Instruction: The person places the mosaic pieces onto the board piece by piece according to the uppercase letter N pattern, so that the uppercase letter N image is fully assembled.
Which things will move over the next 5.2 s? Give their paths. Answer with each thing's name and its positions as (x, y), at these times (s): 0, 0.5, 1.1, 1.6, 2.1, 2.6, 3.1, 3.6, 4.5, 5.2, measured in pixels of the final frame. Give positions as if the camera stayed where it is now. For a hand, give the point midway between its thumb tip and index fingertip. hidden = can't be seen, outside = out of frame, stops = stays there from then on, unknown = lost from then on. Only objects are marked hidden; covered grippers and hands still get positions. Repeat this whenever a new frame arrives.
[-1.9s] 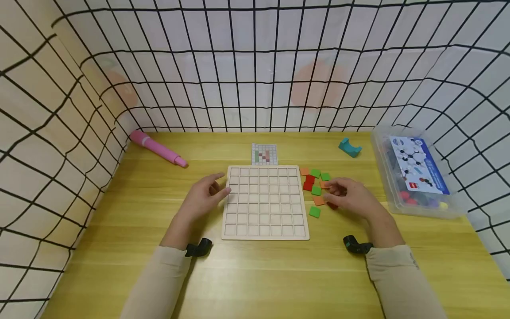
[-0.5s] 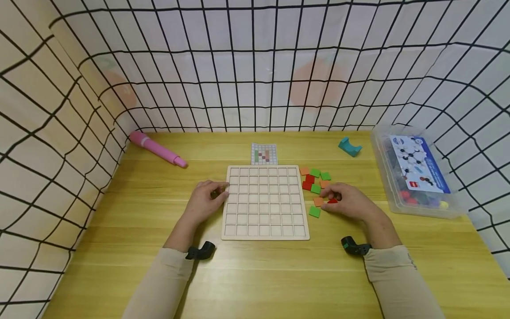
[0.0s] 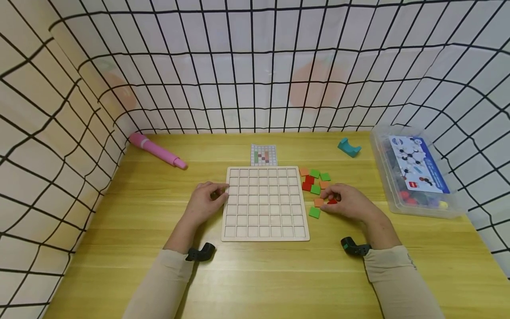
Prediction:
orange square tile: (319, 202) (319, 198) (296, 191) (279, 189) (273, 189) stops
right hand: (324, 203) (323, 199) (300, 192) (283, 190) (278, 189) (281, 187) (302, 181) (321, 184) (328, 188) (328, 188)

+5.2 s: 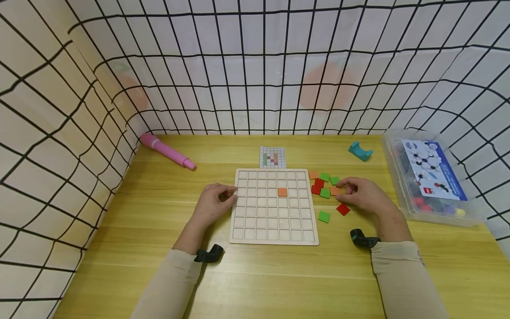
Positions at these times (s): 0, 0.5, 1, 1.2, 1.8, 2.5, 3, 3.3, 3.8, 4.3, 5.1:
orange square tile: (335, 191) (335, 191) (333, 190) (328, 190) (309, 195) (289, 202) (284, 202) stops
right hand: (338, 192) (338, 192) (337, 192) (333, 192) (314, 197) (294, 204) (288, 203) (287, 203) (301, 192) (318, 175) (320, 176)

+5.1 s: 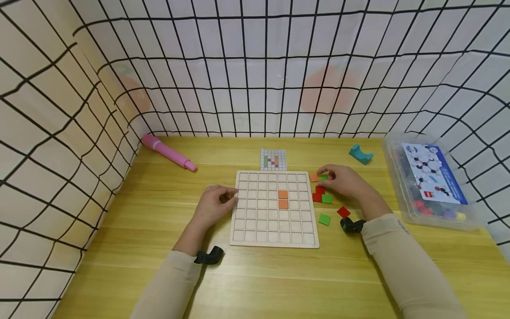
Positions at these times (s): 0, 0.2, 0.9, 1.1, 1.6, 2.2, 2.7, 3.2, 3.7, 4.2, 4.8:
orange square tile: (314, 178) (314, 177) (314, 178) (315, 178) (315, 178) (315, 180) (305, 194) (295, 207) (288, 214) stops
right hand: (320, 179) (318, 178) (318, 178) (319, 178) (320, 178) (319, 182) (309, 196) (301, 209) (294, 216) (290, 217) (297, 211)

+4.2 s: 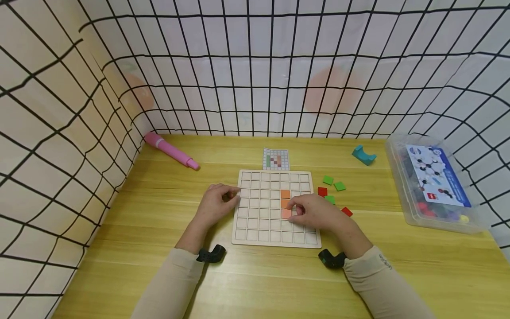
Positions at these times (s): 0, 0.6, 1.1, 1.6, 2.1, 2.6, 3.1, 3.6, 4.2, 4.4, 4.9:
red square tile: (347, 212) (347, 212) (347, 212) (347, 212) (346, 212) (345, 212) (345, 211) (339, 210) (317, 214) (309, 216) (294, 225)
right hand: (292, 216) (300, 211) (325, 205) (344, 208) (348, 212) (348, 212) (349, 213) (344, 211) (323, 217) (315, 219) (300, 227)

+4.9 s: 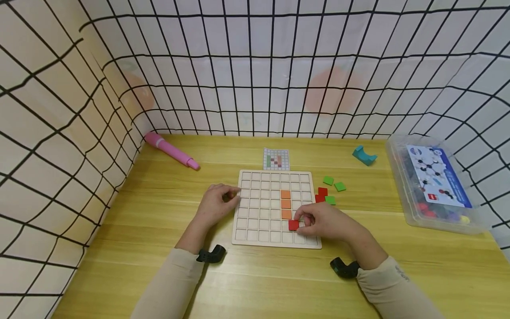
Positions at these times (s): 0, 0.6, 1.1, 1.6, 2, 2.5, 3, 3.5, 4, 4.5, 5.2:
red square tile: (323, 191) (323, 191) (323, 191) (323, 191) (323, 191) (323, 191) (322, 192) (323, 192) (324, 191) (309, 194) (283, 215)
right hand: (301, 228) (295, 228) (293, 227) (310, 207) (327, 196) (329, 195) (330, 193) (330, 192) (331, 192) (316, 196) (290, 216)

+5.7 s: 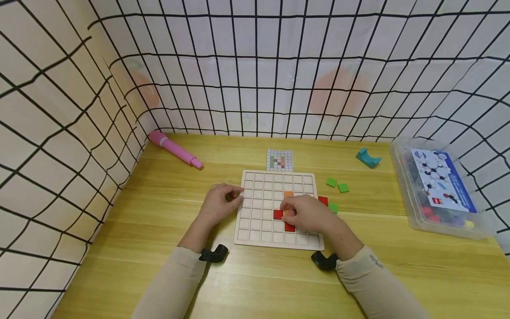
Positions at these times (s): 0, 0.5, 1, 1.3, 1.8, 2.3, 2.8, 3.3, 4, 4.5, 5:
red square tile: (324, 200) (324, 200) (324, 200) (323, 200) (323, 201) (324, 199) (312, 198) (289, 206) (272, 205) (268, 203) (268, 204)
right hand: (285, 215) (311, 199) (325, 201) (326, 202) (328, 202) (328, 200) (316, 201) (294, 208) (276, 207) (272, 204) (277, 201)

